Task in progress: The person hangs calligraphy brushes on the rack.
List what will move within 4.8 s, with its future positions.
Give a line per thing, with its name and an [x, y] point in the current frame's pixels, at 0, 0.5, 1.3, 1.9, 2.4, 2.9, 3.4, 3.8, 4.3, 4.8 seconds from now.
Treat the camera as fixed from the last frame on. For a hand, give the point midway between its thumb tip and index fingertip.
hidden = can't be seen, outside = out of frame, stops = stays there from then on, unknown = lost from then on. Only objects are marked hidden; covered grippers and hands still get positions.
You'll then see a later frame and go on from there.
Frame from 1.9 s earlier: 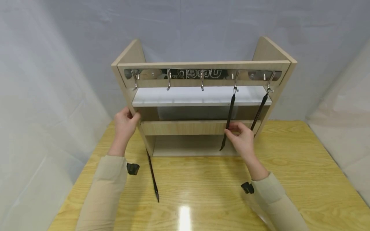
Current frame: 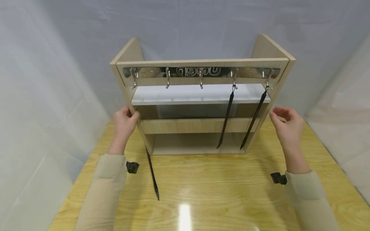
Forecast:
left hand: [134, 113] [134, 113] [135, 112] [132, 111] [118, 123] [109, 139] [101, 152] [98, 159] [98, 167] [100, 171]
right hand: [264, 111] [261, 105] stops

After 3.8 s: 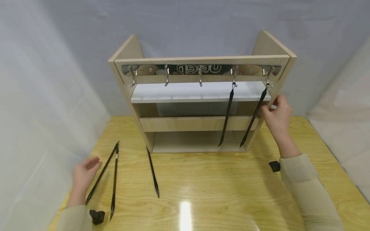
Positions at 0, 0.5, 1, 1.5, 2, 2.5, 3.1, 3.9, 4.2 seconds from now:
dark calligraphy brush: [102, 174] [102, 174] [103, 173] [104, 173] [105, 172] [103, 164] [114, 150] [137, 141] [147, 136]
left hand: [99, 157] [99, 165] [101, 169] [103, 171] [101, 170] [100, 162] [110, 150] [134, 146] [146, 142]

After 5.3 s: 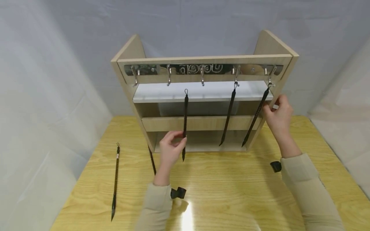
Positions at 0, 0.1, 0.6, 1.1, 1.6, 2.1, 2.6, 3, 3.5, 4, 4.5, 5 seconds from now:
dark calligraphy brush: [185, 128] [187, 128] [197, 125] [198, 125] [198, 124] [197, 124] [196, 123] [198, 123] [200, 120] stops
left hand: [181, 135] [183, 135] [191, 133] [193, 132] [193, 131] [193, 130] [192, 130] [193, 130] [196, 127] stops

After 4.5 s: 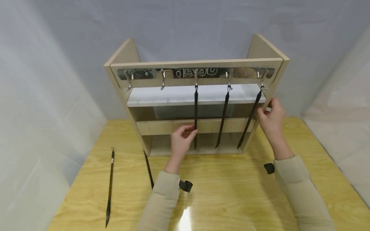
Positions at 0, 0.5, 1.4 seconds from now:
left hand: [191, 128] [192, 129] [173, 141]

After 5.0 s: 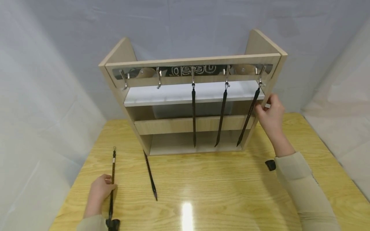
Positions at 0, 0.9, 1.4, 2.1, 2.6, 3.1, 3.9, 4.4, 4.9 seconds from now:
brown calligraphy brush with white label: [112, 187] [112, 182] [110, 170] [111, 156] [118, 150] [128, 145] [144, 137] [154, 132] [159, 130]
left hand: [111, 179] [110, 177] [108, 167] [110, 156] [119, 151] [128, 147] [143, 140] [153, 136] [158, 133]

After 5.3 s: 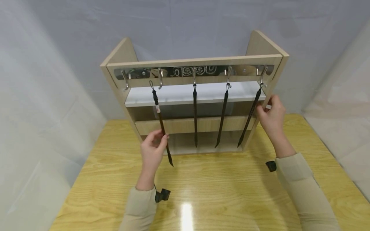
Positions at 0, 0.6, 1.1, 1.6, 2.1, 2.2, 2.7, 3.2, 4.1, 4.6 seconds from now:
brown calligraphy brush with white label: [163, 129] [166, 130] [166, 132] [167, 132] [167, 131] [167, 131] [168, 127] [169, 123] stops
left hand: [162, 133] [165, 135] [165, 138] [166, 136] [166, 134] [166, 134] [167, 131] [167, 126] [167, 127] [156, 139]

